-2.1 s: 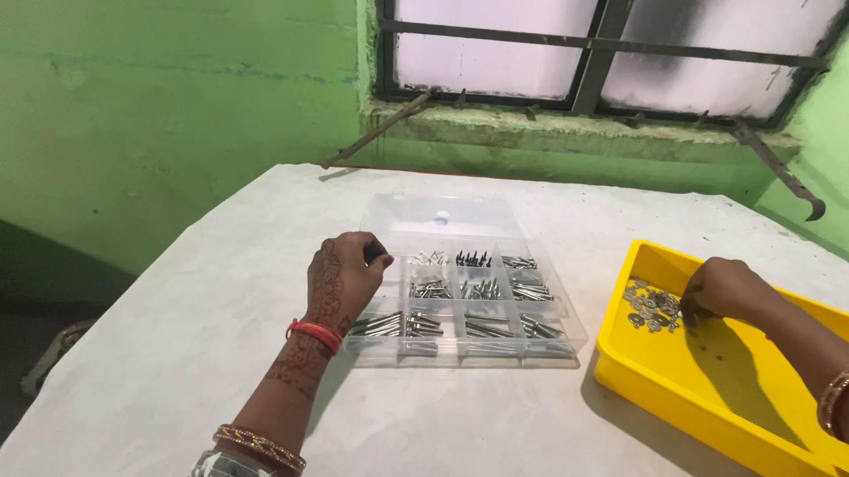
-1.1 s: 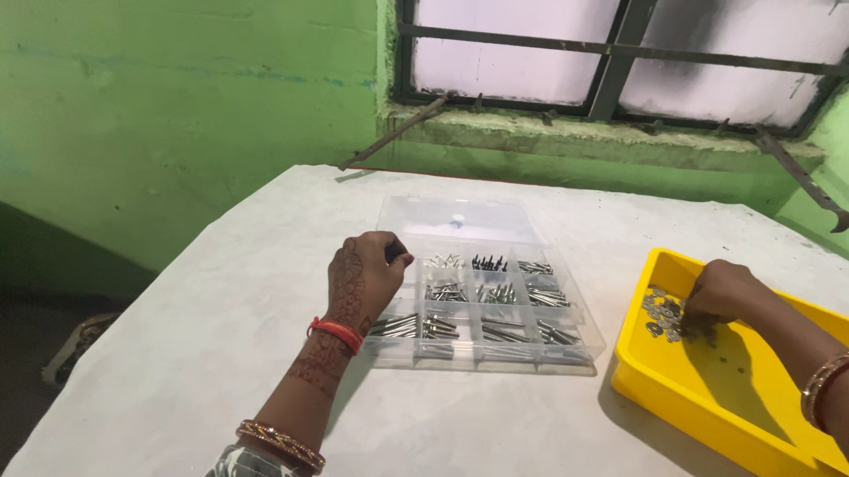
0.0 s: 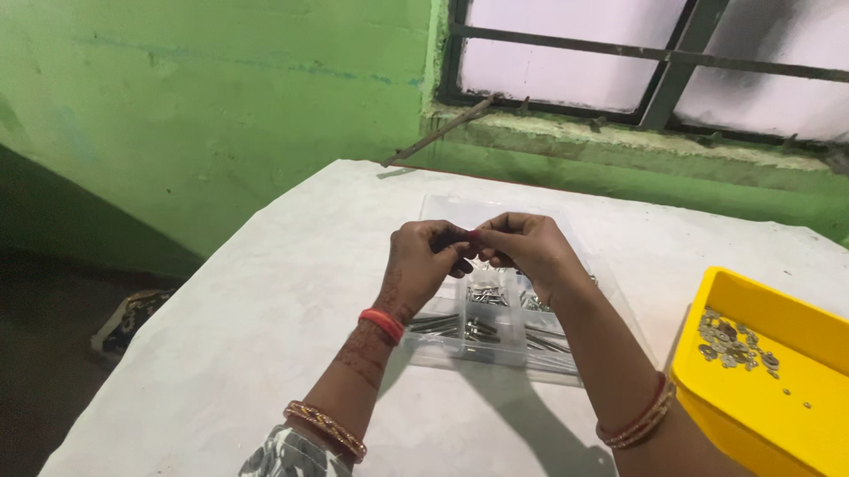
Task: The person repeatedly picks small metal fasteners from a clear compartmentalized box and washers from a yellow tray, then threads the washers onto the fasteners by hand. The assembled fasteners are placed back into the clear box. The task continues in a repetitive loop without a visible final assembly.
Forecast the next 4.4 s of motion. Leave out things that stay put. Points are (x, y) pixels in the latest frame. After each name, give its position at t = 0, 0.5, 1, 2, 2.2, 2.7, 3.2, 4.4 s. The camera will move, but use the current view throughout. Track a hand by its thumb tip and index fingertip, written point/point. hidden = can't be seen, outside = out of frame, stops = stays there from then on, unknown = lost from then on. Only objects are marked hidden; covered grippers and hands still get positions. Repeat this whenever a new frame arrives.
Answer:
small metal washer: (474, 237) (476, 252) (476, 256) hidden hidden hidden hidden hidden
small metal washer: hidden hidden hidden hidden hidden hidden (711, 335) (593, 206)
left hand: (466, 244)/(471, 239) (470, 253)/(465, 249) (467, 259)/(469, 259) (468, 262)/(467, 259) (471, 264)/(468, 261) (473, 265)/(471, 261) (471, 264)/(467, 260) (487, 257)/(473, 238)
right hand: (479, 234)/(478, 237) (484, 251)/(484, 254) (482, 264)/(484, 256) (496, 272)/(499, 256) (509, 259)/(509, 249) (736, 314)/(718, 308) (716, 325)/(714, 322) (605, 218)/(595, 207)

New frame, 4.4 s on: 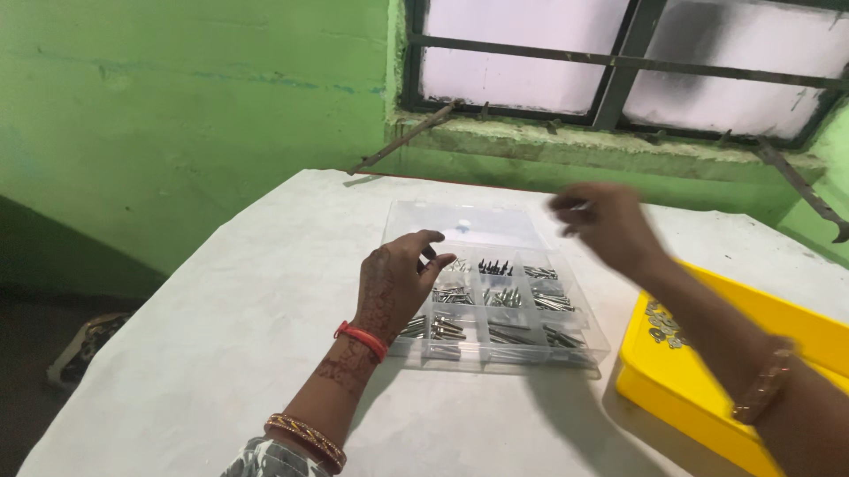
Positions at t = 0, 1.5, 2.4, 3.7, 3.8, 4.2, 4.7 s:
small metal washer: (550, 207) (448, 264) hidden hidden hidden hidden hidden
tiny metal washer: (728, 360) (728, 360) (728, 360) (731, 370) (720, 349) (482, 267) hidden
left hand: (453, 259)/(439, 242) (446, 267)/(441, 267) (448, 267)/(443, 265) (432, 257)/(428, 258) (432, 259)/(425, 261) (418, 259)/(414, 259) (408, 261)/(409, 261)
right hand: (562, 217)/(553, 207) (454, 262)/(454, 257) (646, 290)/(634, 279) (734, 379)/(737, 371) (717, 353)/(724, 344) (486, 267)/(478, 264) (444, 263)/(425, 260)

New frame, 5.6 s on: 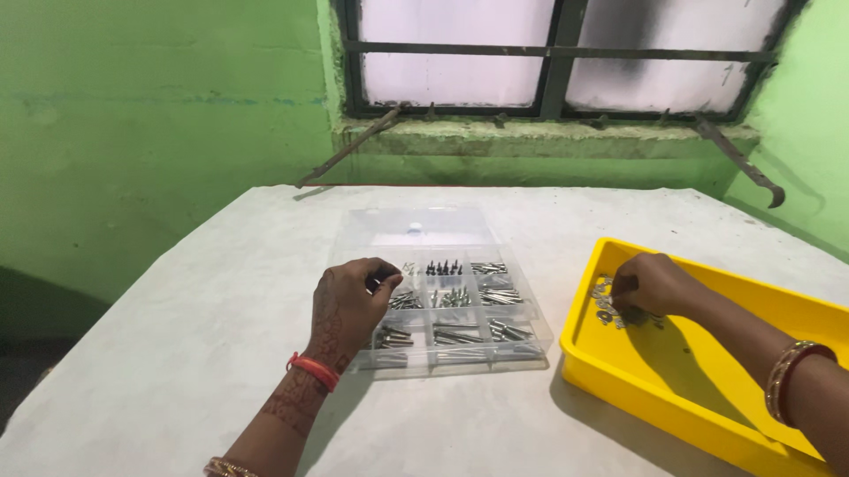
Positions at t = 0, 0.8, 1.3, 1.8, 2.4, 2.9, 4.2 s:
small metal washer: (618, 310) (374, 244) (381, 260) (383, 253) (381, 262) (369, 261) hidden
left hand: (399, 278)/(396, 278) (364, 239)/(380, 248) (374, 258)/(377, 259) (372, 255)/(373, 254) (372, 263)/(375, 260) (366, 264)/(361, 264) (659, 284)/(655, 280)
right hand: (618, 303)/(619, 296) (385, 244)/(379, 237) (386, 261)/(387, 259) (388, 256)/(385, 258) (386, 265)/(385, 259) (389, 258)/(391, 259) (403, 278)/(403, 269)

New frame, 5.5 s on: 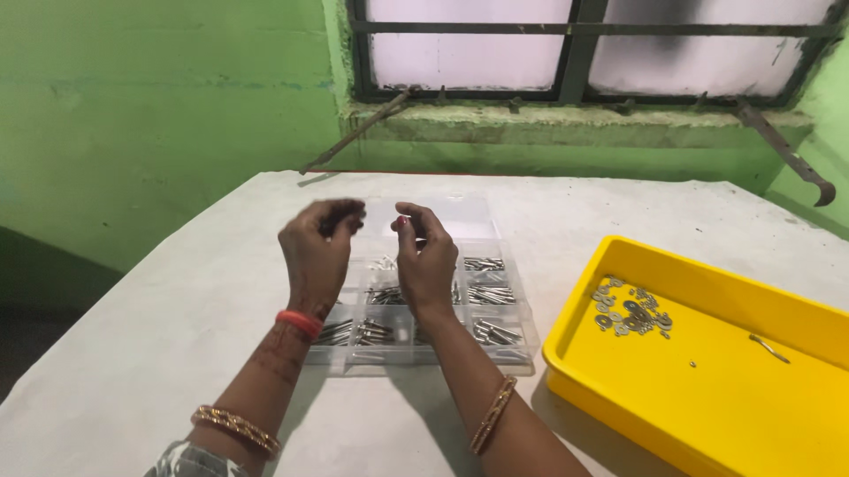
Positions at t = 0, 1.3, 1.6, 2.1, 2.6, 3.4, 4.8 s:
small metal washer: (361, 216) (363, 229) (366, 231) (365, 229) (364, 227) (336, 248) hidden
left hand: (352, 217)/(358, 202) (357, 230)/(359, 229) (359, 231)/(360, 229) (358, 230)/(359, 229) (359, 229)/(361, 227) (333, 245)/(328, 250) (361, 246)/(359, 247)
right hand: (399, 222)/(398, 212) (371, 230)/(371, 225) (373, 233)/(373, 227) (373, 233)/(375, 229) (369, 229)/(369, 225) (374, 231)/(371, 226) (561, 238)/(572, 237)

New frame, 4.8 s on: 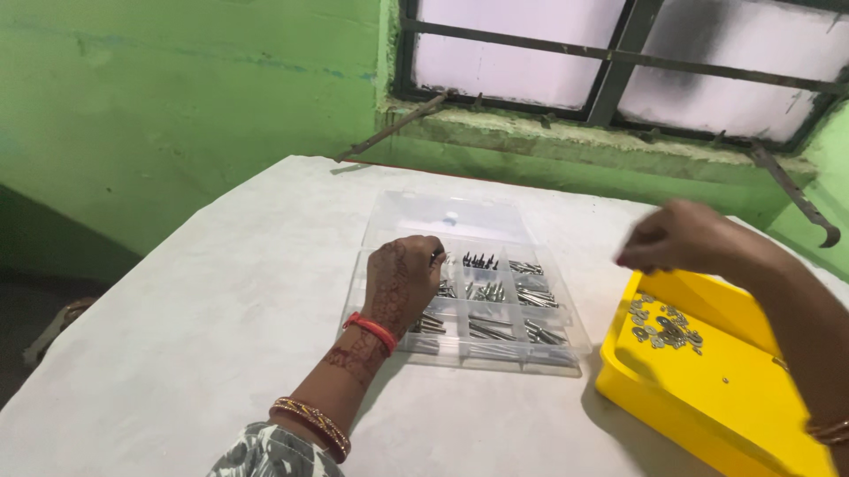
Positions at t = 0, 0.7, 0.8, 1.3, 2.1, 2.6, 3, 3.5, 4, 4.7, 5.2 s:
small metal washer: hidden (646, 317) (645, 318) (647, 313) (441, 237) (444, 238) (447, 242) stops
left hand: (444, 256)/(439, 257) (445, 258)/(440, 260) (444, 259)/(440, 261) (445, 255)/(440, 256) (438, 244)/(441, 235) (437, 236)/(441, 238) (433, 240)/(444, 235) (439, 244)/(442, 240) stops
right hand: (621, 262)/(628, 261) (650, 312)/(655, 309) (652, 314)/(657, 314) (656, 304)/(655, 302) (448, 235)/(447, 228) (451, 241)/(453, 234) (453, 244)/(455, 232) (457, 244)/(455, 237) (455, 240)/(452, 236) (454, 242)/(452, 238) (456, 247)/(454, 243)

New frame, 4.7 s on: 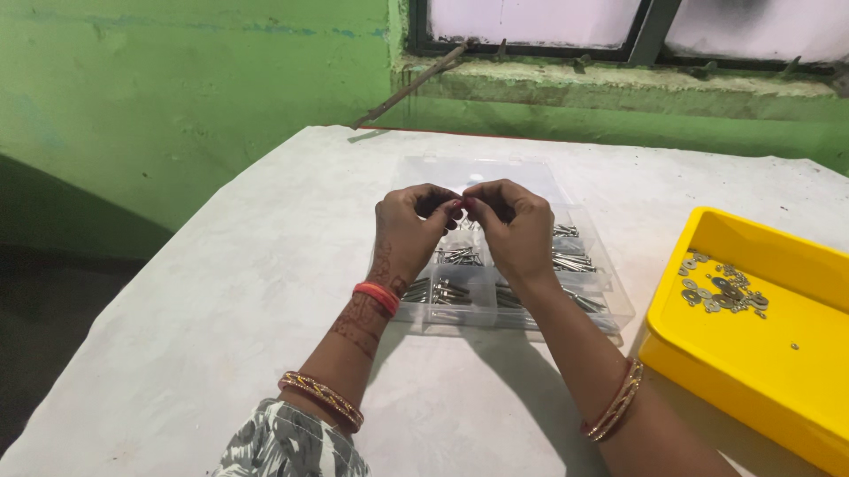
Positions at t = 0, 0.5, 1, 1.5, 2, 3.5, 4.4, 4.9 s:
small metal washer: (462, 200) (460, 205) (463, 201) (463, 205) (461, 202) (402, 221) hidden hidden
left hand: (452, 202)/(457, 200) (452, 204)/(454, 205) (457, 204)/(455, 203) (456, 206)/(454, 205) (455, 205)/(455, 204) (393, 221)/(390, 223) (452, 212)/(447, 216) (463, 216)/(458, 219)
right hand: (468, 200)/(466, 195) (471, 206)/(469, 201) (469, 203)/(467, 197) (469, 205)/(466, 199) (470, 205)/(466, 200) (468, 203)/(467, 197) (482, 177)/(481, 170) (662, 238)/(666, 239)

